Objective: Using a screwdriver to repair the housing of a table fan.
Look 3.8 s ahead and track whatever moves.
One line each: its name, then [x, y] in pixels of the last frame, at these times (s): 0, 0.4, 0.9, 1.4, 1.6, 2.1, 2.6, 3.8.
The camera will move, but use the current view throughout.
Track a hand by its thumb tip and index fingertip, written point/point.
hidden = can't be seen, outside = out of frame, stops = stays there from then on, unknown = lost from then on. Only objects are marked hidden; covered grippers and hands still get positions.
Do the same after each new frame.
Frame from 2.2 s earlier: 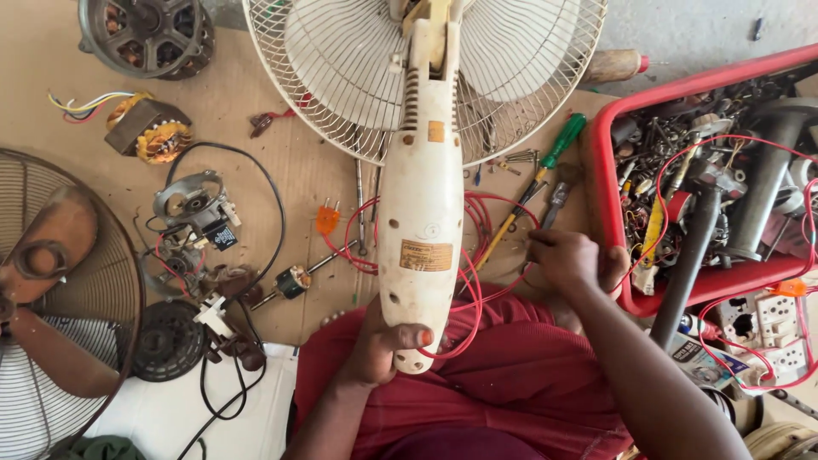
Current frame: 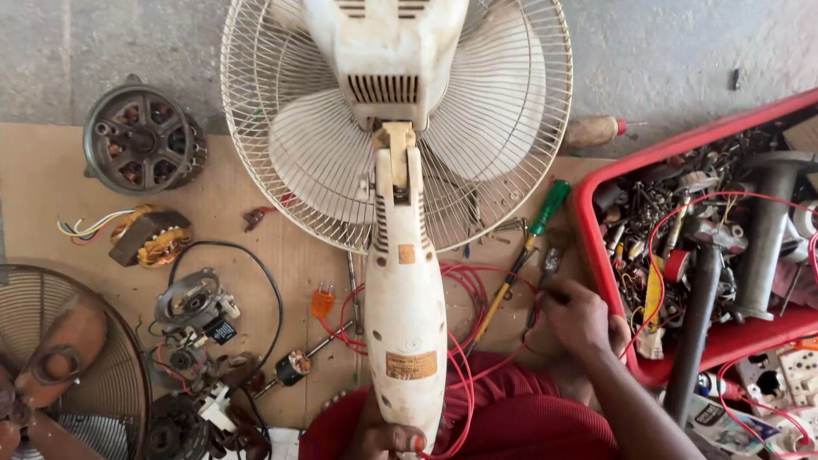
white table fan: [400, 192] [406, 193] [406, 197] [414, 195] [412, 194] [411, 190] [411, 188] [426, 207]
left hand: [416, 444]/[427, 361] [416, 431]/[432, 365] [418, 436]/[437, 376] [421, 436]/[436, 368] [422, 440]/[437, 371] [421, 441]/[437, 382] [426, 450]/[440, 390] [436, 438]/[455, 380]
right hand: [546, 291]/[548, 282] [528, 303]/[529, 294] [491, 322]/[497, 306] [498, 310]/[499, 299] [498, 315]/[502, 305] [563, 311]/[563, 300] [544, 290]/[546, 281] [458, 329]/[460, 334]

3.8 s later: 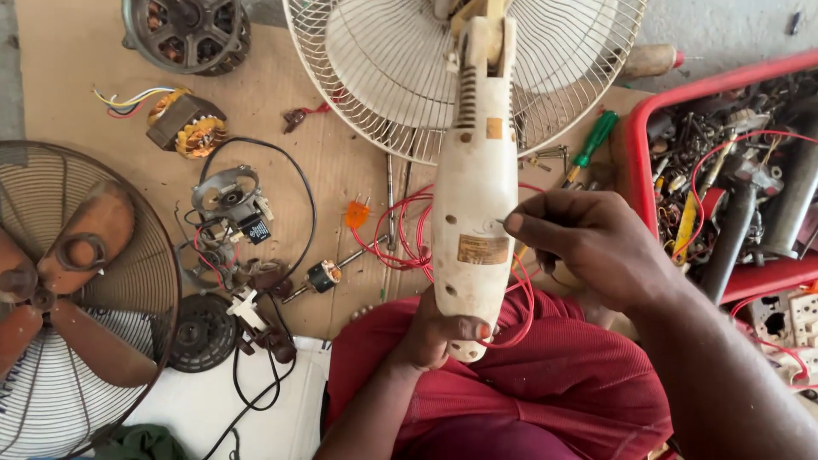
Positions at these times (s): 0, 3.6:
white table fan: [482, 109] [465, 82]
green-handled screwdriver: [575, 169] [558, 187]
left hand: [478, 331]/[493, 285] [457, 336]/[473, 276]
right hand: [514, 224]/[510, 234] [562, 181]/[575, 185]

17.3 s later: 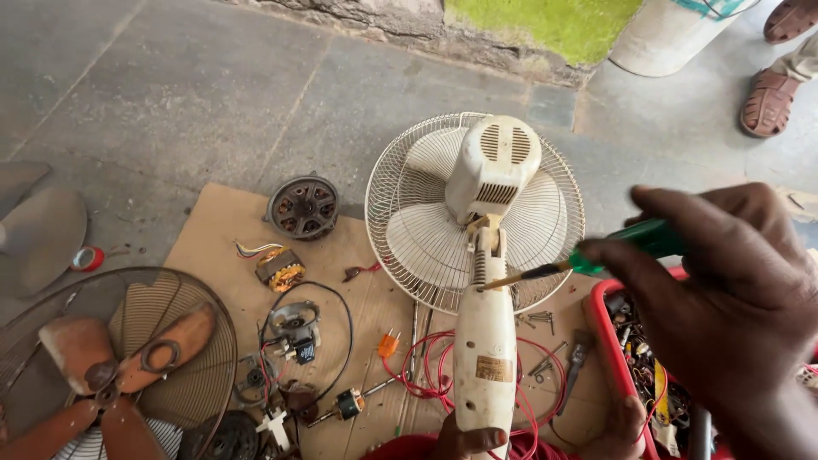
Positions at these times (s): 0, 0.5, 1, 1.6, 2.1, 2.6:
green-handled screwdriver: [588, 259] [588, 257] [578, 256] [575, 240] [553, 247] [554, 249]
right hand: [614, 247]/[647, 194] [603, 277]/[630, 199] [618, 241]/[670, 172] [595, 236]/[643, 168] [570, 240]/[611, 168] [559, 252]/[583, 176]

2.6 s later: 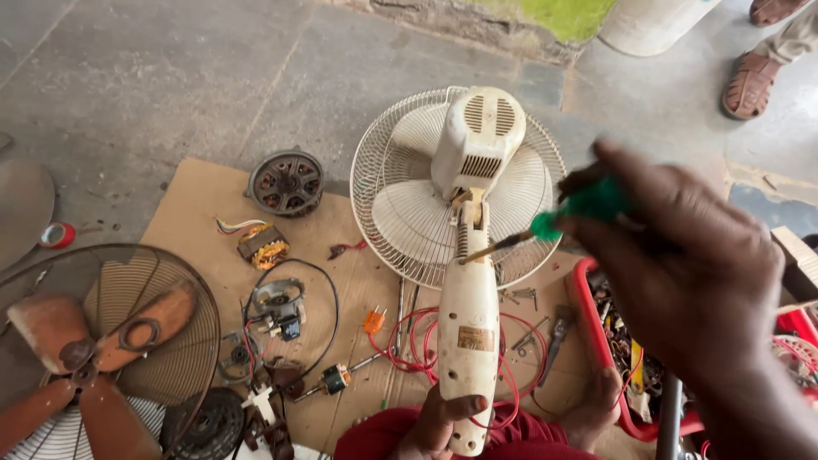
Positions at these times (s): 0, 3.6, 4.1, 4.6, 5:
white table fan: [472, 225] [458, 207] [455, 202] stops
green-handled screwdriver: [552, 226] hidden hidden [659, 455] outside
left hand: [480, 402]/[487, 370] [434, 338]/[487, 346] stops

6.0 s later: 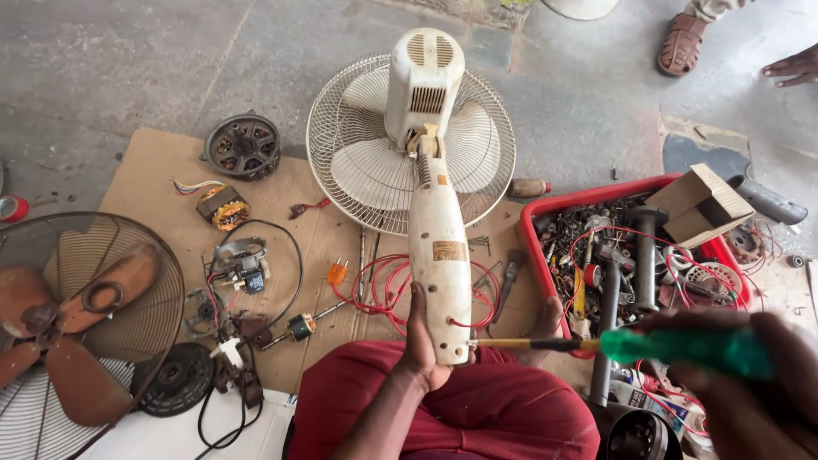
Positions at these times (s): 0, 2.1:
green-handled screwdriver: [616, 345] [606, 378]
left hand: [412, 286]/[466, 296] [441, 307]/[464, 312]
right hand: [672, 365]/[708, 308] [648, 426]/[677, 381]

